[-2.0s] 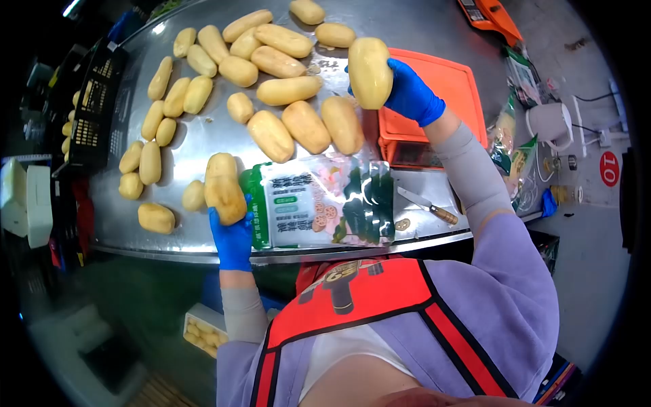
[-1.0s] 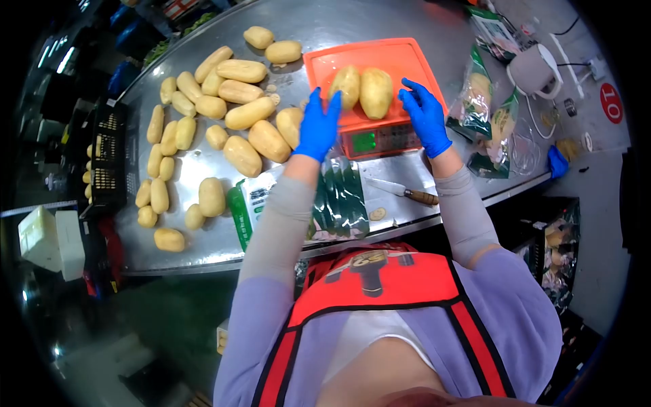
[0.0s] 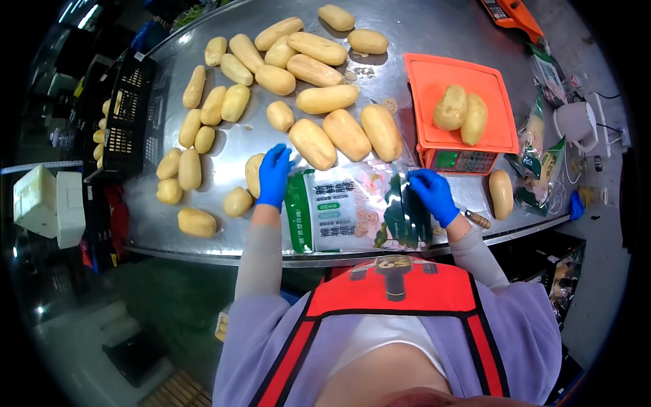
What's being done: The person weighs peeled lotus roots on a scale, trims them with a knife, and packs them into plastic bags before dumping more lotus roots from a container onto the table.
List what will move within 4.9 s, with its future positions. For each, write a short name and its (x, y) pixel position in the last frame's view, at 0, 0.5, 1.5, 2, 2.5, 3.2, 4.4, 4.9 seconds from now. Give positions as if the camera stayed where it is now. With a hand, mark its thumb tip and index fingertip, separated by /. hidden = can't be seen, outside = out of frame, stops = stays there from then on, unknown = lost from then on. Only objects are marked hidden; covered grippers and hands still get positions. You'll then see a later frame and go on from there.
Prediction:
smooth oval lotus root: (367, 42) (367, 42) (361, 37) (324, 44) (302, 111) (296, 162) hidden (312, 188)
small barrel-shaped lotus root: (280, 115) (281, 116) (236, 135) stops
left hand: (288, 151)/(285, 146) (291, 119)/(271, 101) (249, 158)/(230, 142) (239, 162)/(222, 149) (261, 149)/(249, 132) (275, 147)/(274, 134) (166, 170)/(156, 170) (168, 163)/(156, 169)
right hand: (413, 181)/(411, 176) (375, 148)/(375, 135) (357, 43)/(364, 19) (307, 51)/(309, 36) (309, 101)/(288, 104) (284, 172)/(288, 135) unknown

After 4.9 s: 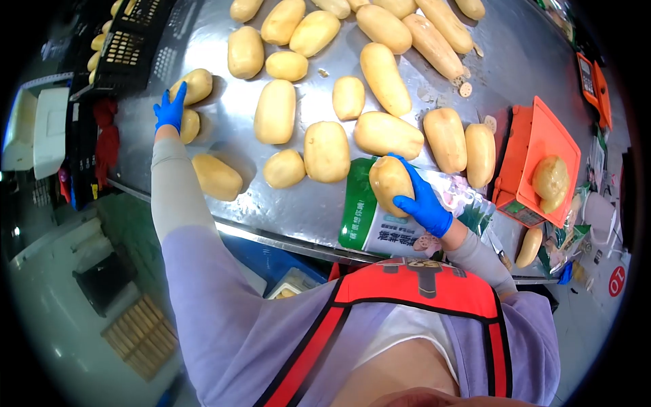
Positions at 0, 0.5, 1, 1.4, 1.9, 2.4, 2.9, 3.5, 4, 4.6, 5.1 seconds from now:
yellowish tapered lotus root: (554, 199) (554, 199) (554, 199) (554, 199) (554, 199) (554, 199) (554, 199) (554, 199) (554, 199) (569, 204) (527, 257)
broad pale lotus root: outside outside outside outside outside outside outside outside (408, 116) (542, 160) (550, 179)
smooth oval lotus root: (392, 186) (393, 184) (413, 153) (428, 126) (446, 92) (435, 86) (433, 86) (435, 85) (445, 87) stops
golden oblong lotus root: (217, 177) (217, 177) (217, 177) (230, 176) (259, 173) stops
knobby short lotus root: (188, 126) (218, 125) (271, 127) stops
speckled oval lotus root: (192, 88) (236, 88) (294, 91) (297, 86) stops
pale oblong lotus root: (275, 112) (275, 112) (320, 136) stops
small yellow oval lotus root: (287, 65) (292, 66) (327, 59) stops
left hand: (185, 86)/(164, 91) (233, 91)/(211, 79) (279, 106)/(254, 81) (216, 154)/(198, 148) (260, 65)/(232, 43) outside outside outside (393, 142)/(404, 126) (545, 187)/(532, 151) (520, 206)/(520, 180)

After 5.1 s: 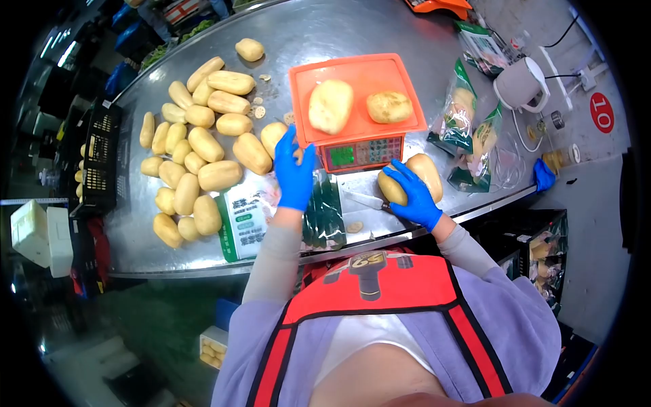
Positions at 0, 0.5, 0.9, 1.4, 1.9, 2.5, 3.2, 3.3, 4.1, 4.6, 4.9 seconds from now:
broad pale lotus root: (331, 106) (331, 106) (322, 100) (308, 101) (303, 114) (294, 214) (308, 207) (299, 211) (270, 212) (274, 200) (266, 202)
green printed plastic bag: (267, 217) (267, 217) (267, 217) (267, 217) (263, 218) (260, 222) (263, 208) (260, 213) (277, 209) (284, 204) (284, 206)
left hand: (314, 150)/(296, 133) (307, 224)/(293, 220) (291, 221)/(290, 225) (299, 221)/(294, 222) (287, 222)/(286, 224) (269, 223)/(268, 221) (298, 228)/(293, 226) (303, 227)/(298, 225) (331, 233)/(328, 230) (273, 229)/(276, 231) (282, 224)/(289, 229)
right hand: (391, 204)/(390, 170) (378, 196)/(371, 168) (323, 122)/(346, 107) (314, 122)/(328, 89) (315, 126)/(309, 116) (311, 229)/(300, 199) (320, 206)/(314, 198) (313, 226)/(307, 208) (299, 217)/(286, 214) (302, 218)/(287, 202) (293, 223)/(286, 215)

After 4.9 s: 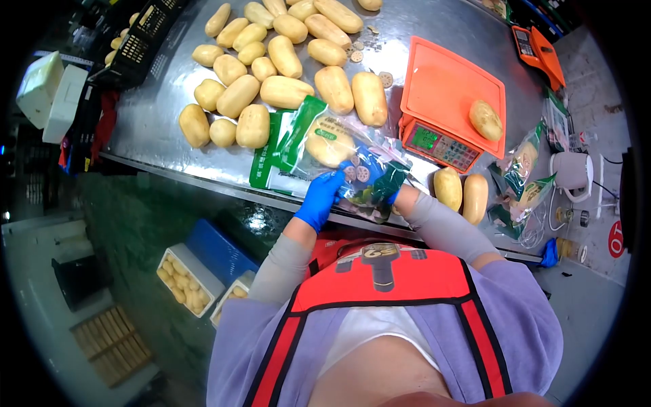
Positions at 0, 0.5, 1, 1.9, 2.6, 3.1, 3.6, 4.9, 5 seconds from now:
broad pale lotus root: (331, 143) (312, 148) (309, 150) (323, 149) (349, 163) (354, 159) (354, 166) (314, 153) (313, 151)
green printed plastic bag: (342, 156) (335, 153) (335, 156) (344, 158) (358, 164) (362, 164) (368, 167) (341, 160) (339, 159)
left hand: (340, 172)/(344, 181) (335, 172)/(343, 175) (339, 174)/(346, 181) (347, 177)/(353, 187) (315, 162)/(317, 158) (318, 156)/(321, 155) (322, 159)/(324, 161) (354, 182)/(360, 191) (353, 180)/(358, 190)
right hand: (347, 177)/(343, 166) (343, 173)/(331, 161) (340, 171)/(327, 155) (333, 169)/(324, 154) (369, 170)/(361, 153) (385, 159)/(368, 153) (381, 170)/(369, 151) (350, 162)/(343, 156) (350, 163)/(344, 159)

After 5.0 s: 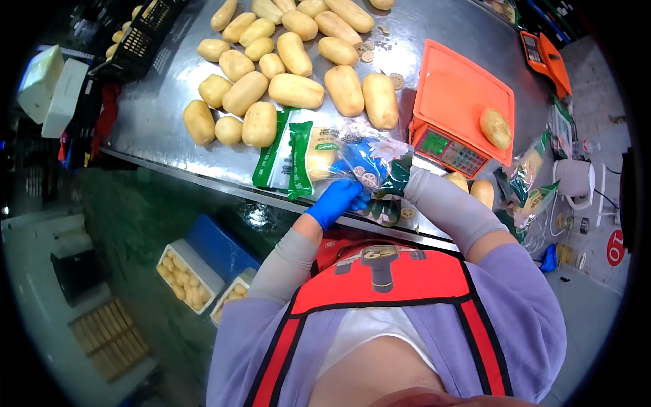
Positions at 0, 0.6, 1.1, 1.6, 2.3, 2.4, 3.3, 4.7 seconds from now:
brown-mottled lotus root: (495, 128) (495, 129) (426, 181) (367, 160) (347, 152) (370, 148) (504, 249) (494, 342)
broad pale lotus root: (322, 153) (324, 155) (320, 153) (317, 155) (311, 164) (337, 148) (514, 219) (498, 330)
green printed plastic bag: (349, 161) (355, 162) (353, 163) (348, 163) (348, 162) (378, 156) (509, 256) (500, 342)
left hand: (362, 183)/(367, 193) (359, 182)/(363, 188) (355, 180)/(362, 189) (353, 188)/(360, 197) (346, 180)/(342, 188) (340, 166)/(346, 164) (477, 280)/(471, 280) (455, 182)/(457, 185)
right hand: (361, 166)/(354, 161) (497, 137)/(518, 124) (436, 174)/(421, 171) (387, 160)/(379, 157) (379, 154)/(374, 147) (445, 156)/(451, 136) (523, 269)/(536, 245) (501, 351)/(498, 348)

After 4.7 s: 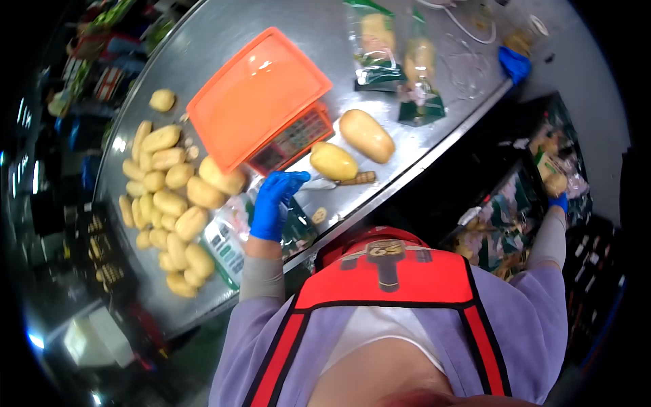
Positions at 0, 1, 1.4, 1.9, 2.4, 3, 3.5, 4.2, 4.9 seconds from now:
stout barrel-shaped lotus root: (199, 259) (199, 259) (197, 259) (200, 256) (190, 264) (206, 124) (247, 91) stops
small round lotus root: (194, 277) (194, 277) (194, 277) (194, 277) (194, 277) (192, 275) (190, 276) (223, 116) (237, 121)
left hand: (289, 181)/(297, 177) (220, 250)/(221, 249) (206, 263)/(188, 269) (209, 259)/(186, 264) (173, 280)/(183, 260) (189, 279)/(184, 289) (192, 268)/(182, 277) (239, 122)/(211, 108) (307, 158)/(259, 147)
right hand: (568, 184)/(564, 183) (462, 81)/(465, 60) (220, 234)/(205, 226) (197, 230)/(179, 221) (163, 249)/(169, 255) (205, 144)/(204, 117) (263, 114)/(247, 81) (465, 228)/(485, 214) (553, 215)/(557, 212)

